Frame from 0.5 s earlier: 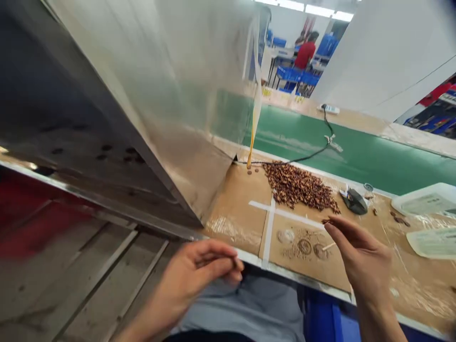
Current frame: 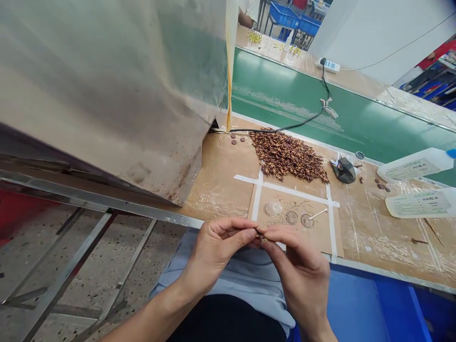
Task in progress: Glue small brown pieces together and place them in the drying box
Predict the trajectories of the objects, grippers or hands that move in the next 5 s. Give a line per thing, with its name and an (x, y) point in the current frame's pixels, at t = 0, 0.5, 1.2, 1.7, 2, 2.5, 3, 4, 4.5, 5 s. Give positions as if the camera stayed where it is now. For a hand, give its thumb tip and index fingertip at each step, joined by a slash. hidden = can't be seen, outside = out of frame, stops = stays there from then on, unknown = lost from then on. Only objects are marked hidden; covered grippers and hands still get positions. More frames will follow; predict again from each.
small brown and gold figurine: (262, 237) (284, 230) (283, 207) (277, 207) (277, 207) (276, 208) (275, 224) (286, 225) (290, 210) (266, 221)
small brown round disc: (259, 230) (248, 225) (243, 219) (241, 220) (240, 220) (240, 220) (241, 219) (250, 224) stops
left hand: (261, 233)/(260, 228) (248, 227)/(251, 218) (244, 220)/(245, 214) (243, 220)/(245, 214) (243, 220)/(244, 213) (243, 221)/(245, 213) (243, 220)/(245, 212) (252, 226)/(254, 218) (256, 227)/(257, 218) (253, 227)/(253, 221)
right hand: (266, 244)/(265, 239) (287, 241)/(288, 235) (290, 210)/(290, 204) (284, 208)/(282, 205) (283, 208)/(281, 205) (283, 208)/(280, 205) (282, 226)/(278, 223) (294, 227)/(297, 223) (295, 214)/(296, 211) (271, 223)/(273, 216)

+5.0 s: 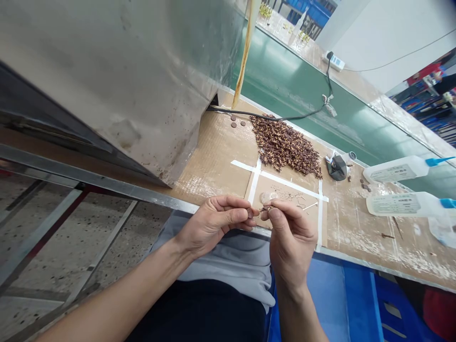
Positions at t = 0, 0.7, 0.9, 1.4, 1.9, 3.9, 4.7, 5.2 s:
small brown and gold figurine: (264, 209) (259, 208) (258, 207) (258, 210) (262, 211) (335, 270) (317, 282) (313, 278)
small brown round disc: (250, 213) (251, 211) (250, 210) (251, 211) (257, 211) (333, 272) (323, 287) (317, 280)
left hand: (252, 214)/(251, 208) (252, 213)/(249, 207) (252, 213)/(248, 207) (252, 212)/(250, 206) (259, 210)/(259, 201) (277, 239)/(270, 233) (322, 293)/(313, 275) (310, 286)/(314, 270)
right hand: (270, 211)/(272, 205) (264, 210)/(265, 205) (263, 211)/(264, 208) (262, 214)/(262, 210) (266, 215)/(265, 210) (342, 268)/(336, 266) (315, 292)/(336, 290) (311, 285)/(329, 285)

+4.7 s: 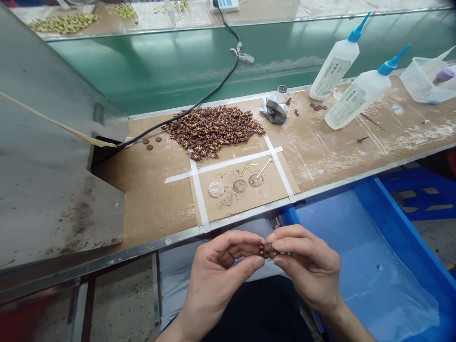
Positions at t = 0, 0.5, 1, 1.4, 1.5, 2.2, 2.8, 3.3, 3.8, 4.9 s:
small brown and gold figurine: (264, 250) (260, 248) (260, 247) (262, 249) (265, 248) (317, 199) (312, 200) hidden hidden hidden
small brown round disc: (271, 251) (265, 248) (265, 246) (266, 249) (270, 250) (314, 199) hidden hidden hidden hidden
left hand: (269, 258)/(261, 245) (261, 256)/(257, 241) (261, 254)/(260, 241) (261, 255)/(259, 245) (265, 253)/(261, 245) (283, 249)/(279, 249) (275, 246)/(276, 247) (277, 247)/(276, 247) (260, 252)/(263, 252) outside
right hand: (273, 256)/(274, 250) (268, 253)/(269, 248) (267, 253)/(269, 247) (268, 255)/(271, 246) (269, 254)/(272, 245) (316, 192)/(316, 196) (306, 193)/(309, 195) (307, 193)/(310, 195) (359, 196)/(353, 195) unknown

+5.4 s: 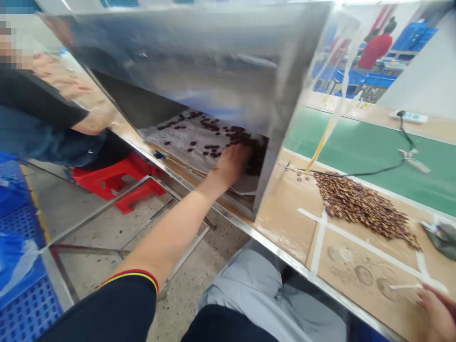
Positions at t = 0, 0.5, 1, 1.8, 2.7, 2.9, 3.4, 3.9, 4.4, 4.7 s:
small brown and gold figurine: hidden hidden hidden (330, 270) (325, 274) (326, 273) (363, 263) (352, 246) (348, 246) (347, 246)
small brown round disc: hidden hidden (312, 251) (315, 257) (320, 272) (322, 271) (315, 254) (316, 243) stops

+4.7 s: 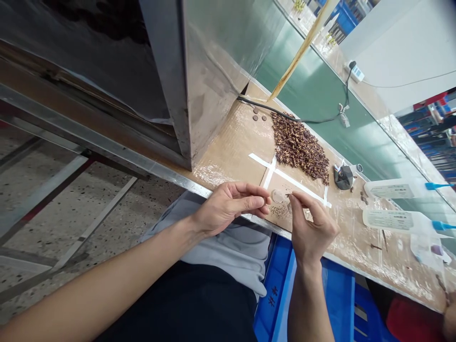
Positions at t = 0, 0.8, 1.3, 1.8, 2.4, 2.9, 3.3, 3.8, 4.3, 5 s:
small brown and gold figurine: (288, 195) (297, 194) (290, 190) (296, 190) (285, 201) (287, 201) (282, 198) (277, 199) stops
left hand: (270, 203)/(271, 198) (268, 201)/(271, 196) (268, 202)/(272, 195) (268, 200)/(271, 194) (271, 200)/(272, 197) (275, 201)/(272, 198) (275, 199)/(270, 197) stops
right hand: (296, 196)/(293, 193) (304, 198)/(301, 194) (298, 192)/(291, 189) (305, 194)/(299, 190) (291, 205)/(292, 200) (292, 204)/(292, 200) (286, 201)/(287, 198) (283, 201)/(283, 198) (280, 205)/(286, 200) (280, 208)/(285, 202)

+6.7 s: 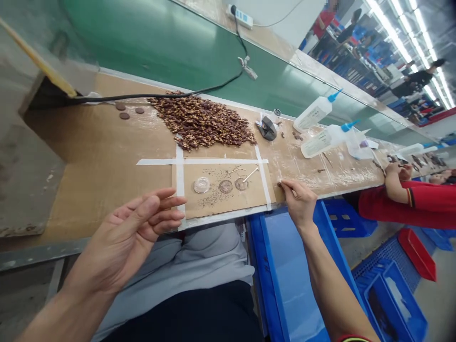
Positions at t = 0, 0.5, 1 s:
small brown and gold figurine: (281, 184) (287, 213) (277, 214)
small brown round disc: (279, 183) (284, 214) (275, 214)
right hand: (282, 183)/(279, 183) (289, 210)/(286, 212) (275, 209)/(276, 210)

